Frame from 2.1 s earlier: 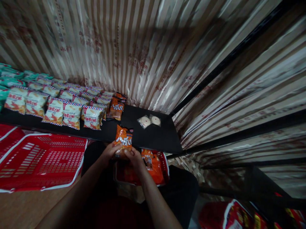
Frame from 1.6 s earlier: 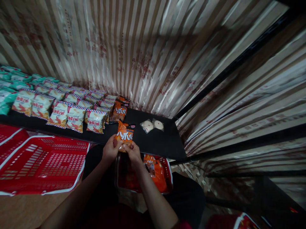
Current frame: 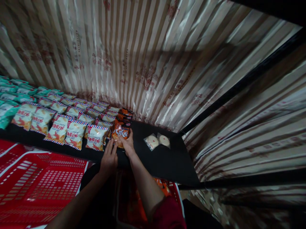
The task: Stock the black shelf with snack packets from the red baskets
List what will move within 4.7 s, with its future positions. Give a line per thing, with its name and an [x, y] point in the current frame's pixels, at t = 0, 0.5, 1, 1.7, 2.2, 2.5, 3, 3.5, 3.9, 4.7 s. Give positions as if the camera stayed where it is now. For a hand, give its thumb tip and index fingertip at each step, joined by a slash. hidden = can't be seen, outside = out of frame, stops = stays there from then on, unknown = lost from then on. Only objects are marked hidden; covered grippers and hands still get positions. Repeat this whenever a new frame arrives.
orange snack bag with black top: hidden hidden hidden hidden hidden [158, 197] [150, 187] [151, 189] [148, 199] [140, 210]
left hand: [115, 154]/[118, 142] [117, 148]/[121, 137] [117, 147]/[121, 136] [119, 148]/[121, 137] [120, 150]/[122, 141] [129, 172]/[133, 164] [141, 186]/[141, 183] [146, 186]/[144, 183] [141, 201]/[140, 197] [132, 184]/[130, 183]
right hand: [120, 136]/[130, 128] [124, 131]/[133, 125] [121, 129]/[126, 123] [121, 132]/[130, 125] [130, 149]/[132, 143] [145, 170]/[144, 164] [161, 189]/[160, 182] [162, 191]/[160, 185] [158, 193]/[156, 189] [144, 211]/[140, 195]

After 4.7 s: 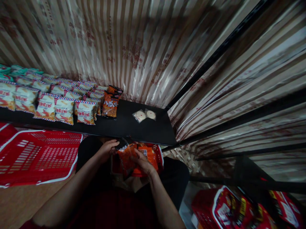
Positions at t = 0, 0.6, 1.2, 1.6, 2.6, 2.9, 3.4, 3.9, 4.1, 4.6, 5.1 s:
orange snack bag with black top: [127, 156] [122, 142] [118, 139] [120, 138] [119, 127] [116, 127] [114, 127] [111, 117] [109, 112] [108, 109] [108, 108]
left hand: [121, 143]/[120, 144] [123, 143]/[119, 141] [116, 136]/[115, 138] [116, 134]/[113, 134] [119, 131]/[120, 130] [120, 133]/[117, 131] [114, 130]/[117, 130] [107, 131]/[104, 123] [107, 133]/[105, 122] [105, 127]/[107, 118] [107, 126]/[107, 117]
right hand: [130, 157]/[128, 150] [123, 148]/[125, 142] [120, 151]/[120, 142] [120, 148]/[123, 138] [119, 142]/[122, 133] [120, 142]/[119, 135] [116, 137]/[118, 132] [112, 125]/[116, 120] [110, 119]/[115, 114] [109, 117]/[113, 112] [111, 111]/[117, 106]

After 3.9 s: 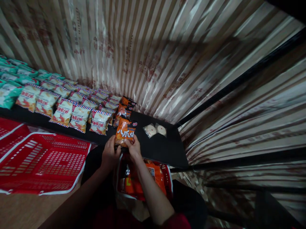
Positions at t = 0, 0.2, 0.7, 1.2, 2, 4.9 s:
orange snack bag with black top: [125, 132] [123, 126] [122, 122] stops
left hand: [118, 146]/[116, 136] [118, 147]/[118, 136] [116, 140]/[118, 131] [117, 139]/[119, 130] [118, 135]/[119, 126] [136, 175]/[133, 173]
right hand: [125, 140]/[128, 135] [123, 133]/[127, 128] [121, 130]/[125, 125] [124, 124]/[130, 119] [123, 123]/[129, 118] [141, 179]/[139, 175]

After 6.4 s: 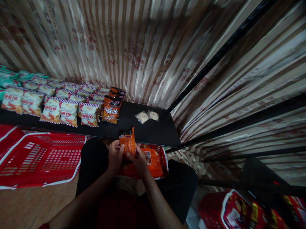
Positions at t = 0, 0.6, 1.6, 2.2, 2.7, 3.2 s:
orange snack bag with black top: [128, 143] [125, 142] [123, 141] [114, 122] [110, 117] [111, 118]
left hand: [122, 145]/[120, 142] [123, 145]/[124, 143] [121, 144]/[123, 141] [111, 142]/[109, 131] [107, 137]/[107, 126] [112, 131]/[103, 123]
right hand: [129, 154]/[131, 142] [124, 157]/[128, 143] [122, 153]/[124, 148] [111, 130]/[116, 125] [108, 126]/[114, 121] [109, 124]/[114, 118]

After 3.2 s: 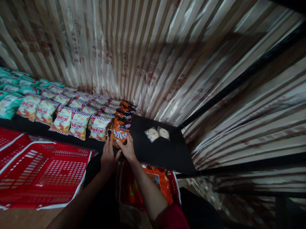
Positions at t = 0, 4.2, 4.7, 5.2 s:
right hand: [118, 140]/[123, 133] [150, 180]/[155, 173] [149, 180]/[153, 171] [154, 179]/[154, 175]

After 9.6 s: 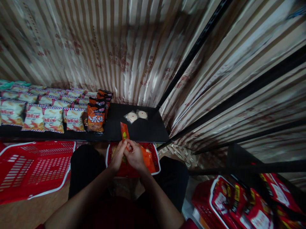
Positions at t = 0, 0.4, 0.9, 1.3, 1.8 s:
flat orange snack packet with yellow label: [125, 135] [123, 136] [124, 130] [124, 126] [125, 122]
round white cracker in clear wrapper: [131, 117] [131, 117] [131, 117] [134, 115] [140, 116]
right hand: [125, 148]/[123, 142] [121, 150]/[120, 140] [134, 127]/[130, 124] [131, 121]/[130, 116] [134, 119]/[133, 121]

